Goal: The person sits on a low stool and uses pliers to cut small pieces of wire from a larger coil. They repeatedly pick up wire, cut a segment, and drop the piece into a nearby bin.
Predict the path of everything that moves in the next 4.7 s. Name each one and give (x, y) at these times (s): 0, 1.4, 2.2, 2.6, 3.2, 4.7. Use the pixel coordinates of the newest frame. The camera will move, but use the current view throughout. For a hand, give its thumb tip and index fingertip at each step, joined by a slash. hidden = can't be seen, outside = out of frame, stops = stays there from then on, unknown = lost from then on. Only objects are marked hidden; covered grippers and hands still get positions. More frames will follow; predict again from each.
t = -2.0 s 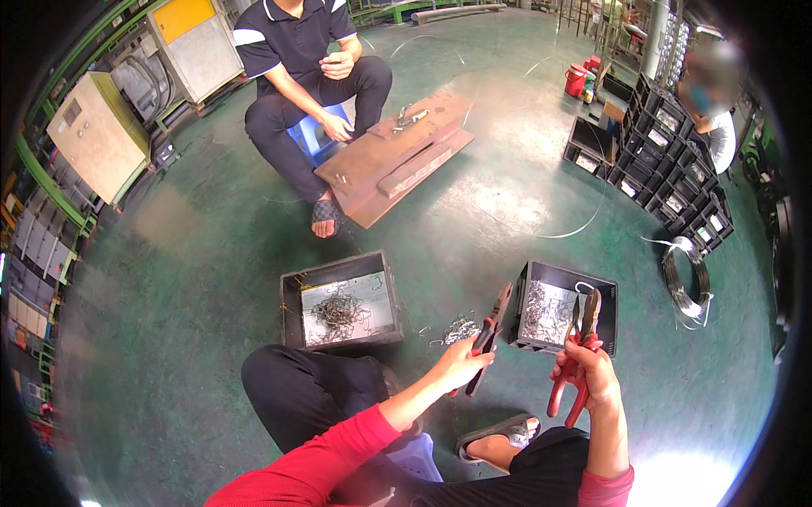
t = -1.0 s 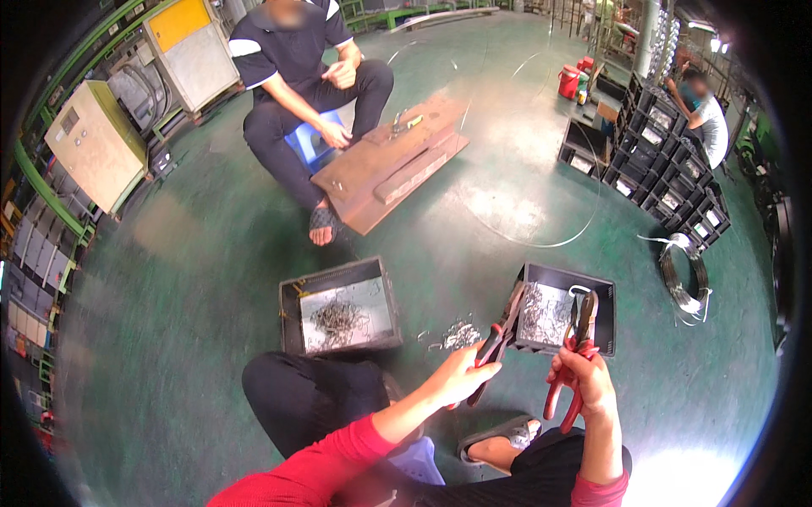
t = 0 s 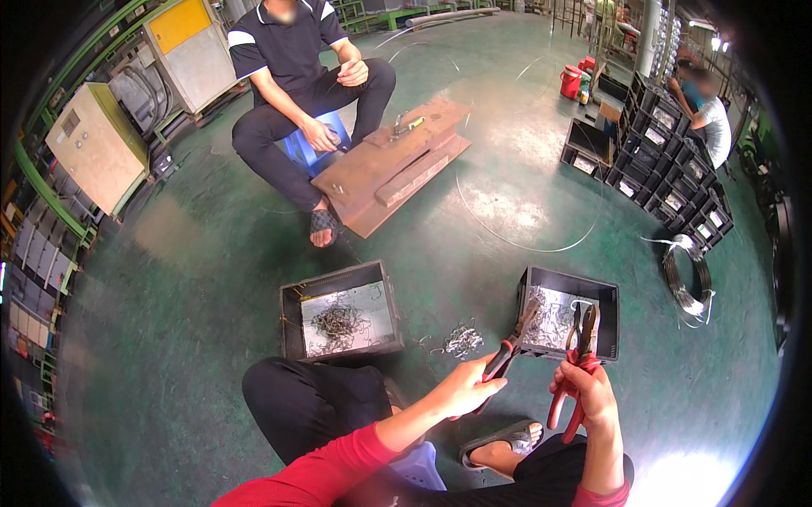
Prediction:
red-handled cutting pliers: (581, 363) (564, 366) (556, 363) (558, 363) (565, 367) (534, 384)
black and red handled pliers: (504, 355) (503, 348) (506, 344) (504, 350) (505, 363) (454, 404)
small bent wire piece: (581, 303) (558, 301) (550, 301) (549, 303) (554, 310) (505, 344)
left hand: (502, 385)/(508, 365) (499, 379)/(504, 348) (498, 373)/(503, 352) (498, 384)/(501, 367) (503, 394)/(508, 377) (495, 349)/(496, 348)
right hand: (566, 363)/(564, 363) (547, 358)/(550, 377) (537, 357)/(538, 381) (542, 359)/(558, 364) (552, 363)/(570, 362) (519, 390)/(534, 383)

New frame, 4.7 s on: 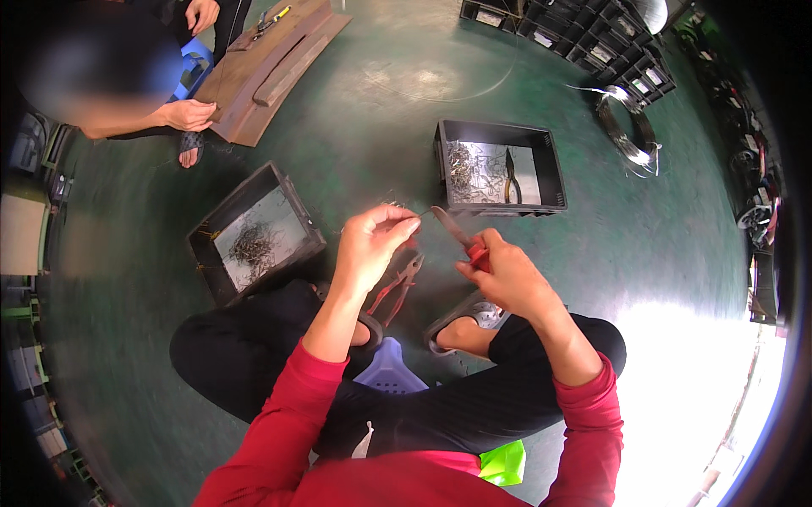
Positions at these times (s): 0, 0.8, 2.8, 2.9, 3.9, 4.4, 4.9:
red-handled cutting pliers: (476, 251) (574, 214) (519, 231) (516, 231) (481, 253) (488, 254) (518, 241)
small bent wire piece: (426, 210) (460, 159) hidden hidden hidden hidden hidden
small bent wire piece: hidden hidden (439, 230) (439, 230) (461, 221) (467, 229) (392, 185)
left hand: (414, 219)/(416, 217) (455, 160)/(456, 160) (426, 234)/(431, 230) (428, 234)/(433, 231) (446, 234)/(453, 221) (452, 236)/(459, 224) (376, 190)/(392, 187)
right hand: (459, 262)/(477, 249) (551, 212)/(552, 208) (499, 244)/(507, 226) (497, 246)/(509, 227) (482, 261)/(492, 248) (493, 263)/(500, 248) (501, 269)/(508, 244)

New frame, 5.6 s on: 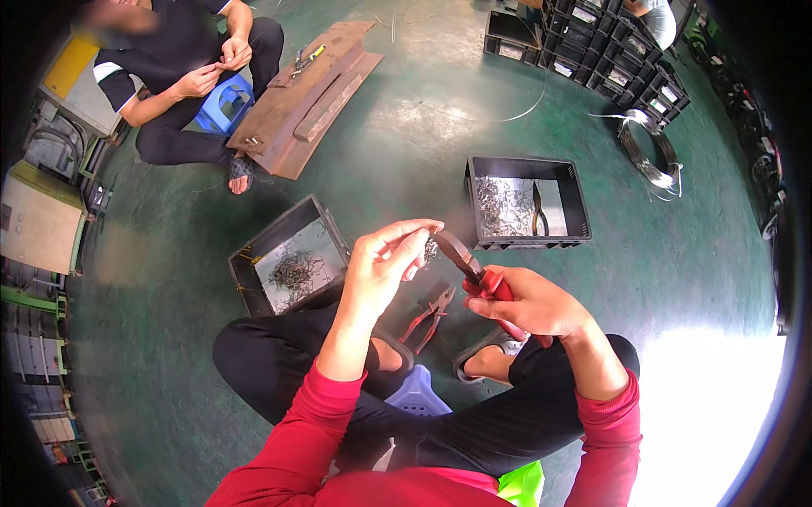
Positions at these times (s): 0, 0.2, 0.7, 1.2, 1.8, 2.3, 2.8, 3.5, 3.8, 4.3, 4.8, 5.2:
red-handled cutting pliers: (487, 283) (488, 284) (490, 280) (498, 276) (497, 273) (497, 263) (466, 291) (481, 266) (495, 265) (485, 274) (488, 275) (515, 260)
small bent wire piece: (434, 231) (438, 232) (439, 233) (454, 243) (457, 242) (403, 219) (388, 214) (428, 220) (447, 226) (439, 224) (442, 226) (468, 202)
left hand: (423, 233)/(437, 227) (426, 238)/(441, 230) (430, 240)/(446, 231) (440, 256)/(458, 244) (443, 256)/(459, 237) (411, 222)/(418, 219) (393, 219)/(389, 210) (402, 222)/(400, 198) (427, 240)/(436, 236) (418, 237)/(421, 224) (422, 240)/(430, 222) (425, 243)/(423, 233)
right hand: (471, 305)/(478, 300) (470, 305)/(477, 300) (473, 300)/(482, 297) (478, 289)/(494, 281) (479, 278)/(492, 267) (481, 281)/(490, 265) (443, 301)/(445, 297) (462, 285)/(472, 273) (476, 277)/(489, 260) (466, 286)/(476, 273) (465, 287)/(485, 281) (489, 263)/(499, 277)

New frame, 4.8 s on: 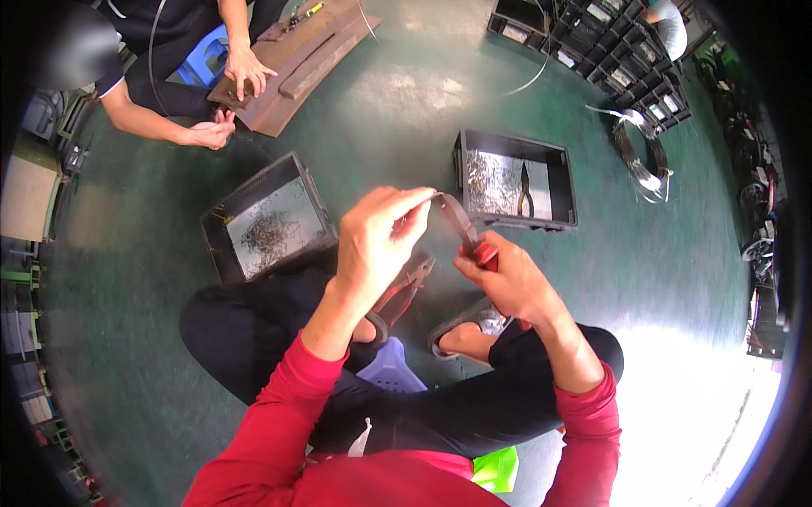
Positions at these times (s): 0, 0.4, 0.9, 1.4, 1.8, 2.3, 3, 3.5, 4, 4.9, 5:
red-handled cutting pliers: (480, 251) (508, 239) (526, 227) (528, 225) (517, 226) (507, 225) (510, 223) (512, 218) (517, 215) (531, 224) (527, 227)
black and red handled pliers: (409, 284) (409, 284) (408, 284) (442, 214) (454, 205) (445, 201) (448, 209) (446, 220) (444, 234) (424, 244) (421, 255)
small bent wire piece: (438, 194) (465, 172) (514, 153) (510, 149) (497, 148) (486, 146) (488, 149) (484, 156) (484, 160) (506, 149) (498, 160)
left hand: (417, 207)/(428, 188) (411, 212)/(409, 200) (401, 308)/(398, 281) (439, 247)/(436, 240) (452, 237)/(449, 229) (443, 231)/(442, 215) (444, 244)/(446, 219) (443, 262)/(445, 237) (446, 269)/(453, 244) (425, 269)/(414, 240) (420, 280)/(411, 254)
right hand: (456, 262)/(475, 257) (482, 238)/(489, 254) (513, 213)/(504, 233) (506, 212)/(506, 235) (492, 213)/(497, 239) (481, 217)/(491, 242) (488, 217)/(502, 234) (496, 223)/(519, 218) (509, 226)/(527, 214) (507, 220)/(511, 239) (503, 226)/(511, 239)

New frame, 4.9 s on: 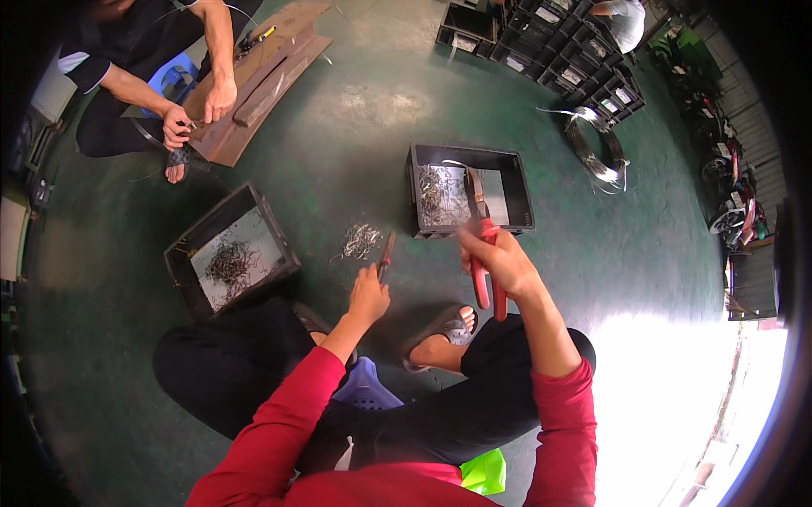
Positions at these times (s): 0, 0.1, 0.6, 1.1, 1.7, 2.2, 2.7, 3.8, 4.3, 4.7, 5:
red-handled cutting pliers: (483, 234) (480, 238) (465, 253) (458, 265) (455, 265) (457, 261) (461, 261) (492, 302) (496, 313) (494, 309) (490, 304)
black and red handled pliers: (383, 262) (382, 274) (365, 302) stops
small bent wire piece: (453, 164) (446, 175) (413, 213) (407, 218) (410, 223) (417, 222) (425, 227) hidden hidden hidden hidden
left hand: (386, 287)/(373, 260) (383, 298)/(372, 273) (394, 219)/(400, 207) (396, 222)/(408, 220) (400, 227)/(411, 221) (407, 235)/(420, 234) (412, 240)/(425, 232) (461, 166)/(451, 160) (346, 224)/(347, 223) (349, 235)/(347, 232) (350, 225)/(348, 223)
right hand: (458, 233)/(465, 251) (455, 240)/(466, 251) (453, 264)/(469, 248) (444, 282)/(446, 271) (438, 282)/(446, 274) (439, 276)/(451, 268) (437, 269)/(455, 266) (503, 309)/(502, 299) (504, 318)/(502, 303) (504, 314)/(501, 299) (501, 310)/(499, 295)

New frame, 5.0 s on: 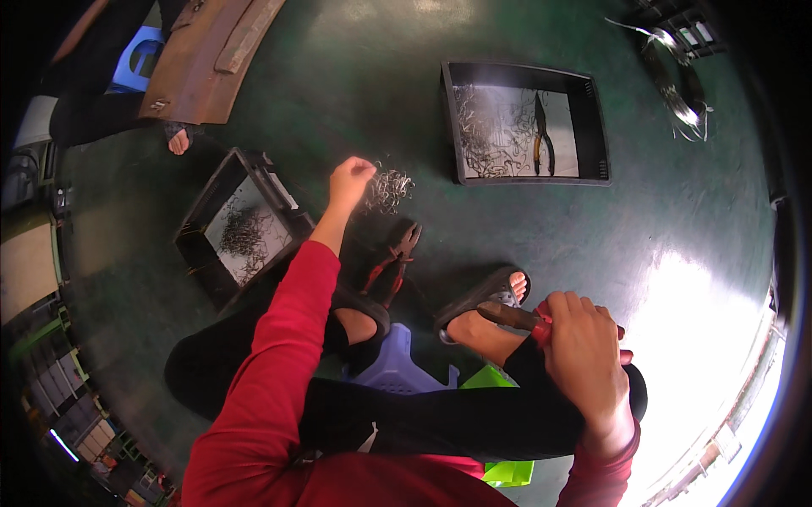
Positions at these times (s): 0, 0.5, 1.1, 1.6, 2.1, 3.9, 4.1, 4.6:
red-handled cutting pliers: (540, 323) (515, 296) (436, 344) (427, 348) (435, 344) (488, 292) (483, 280) (423, 344)
small bent wire piece: (377, 166) (369, 193) (322, 281) (328, 271) (339, 269) (418, 252) (402, 238) (307, 279)
left hand: (373, 169)/(370, 167) (374, 188)/(370, 182) (307, 283)/(305, 274) (305, 286)/(296, 284) (320, 288)/(310, 283) (385, 301)/(422, 268) (377, 270)/(397, 253) (294, 281)/(293, 263)
right hand: (553, 332)/(554, 316) (516, 313)/(528, 295) (392, 370)/(395, 338) (384, 371)/(392, 349) (393, 363)/(400, 343) (454, 302)/(478, 288) (460, 296)/(480, 273) (386, 367)/(387, 340)

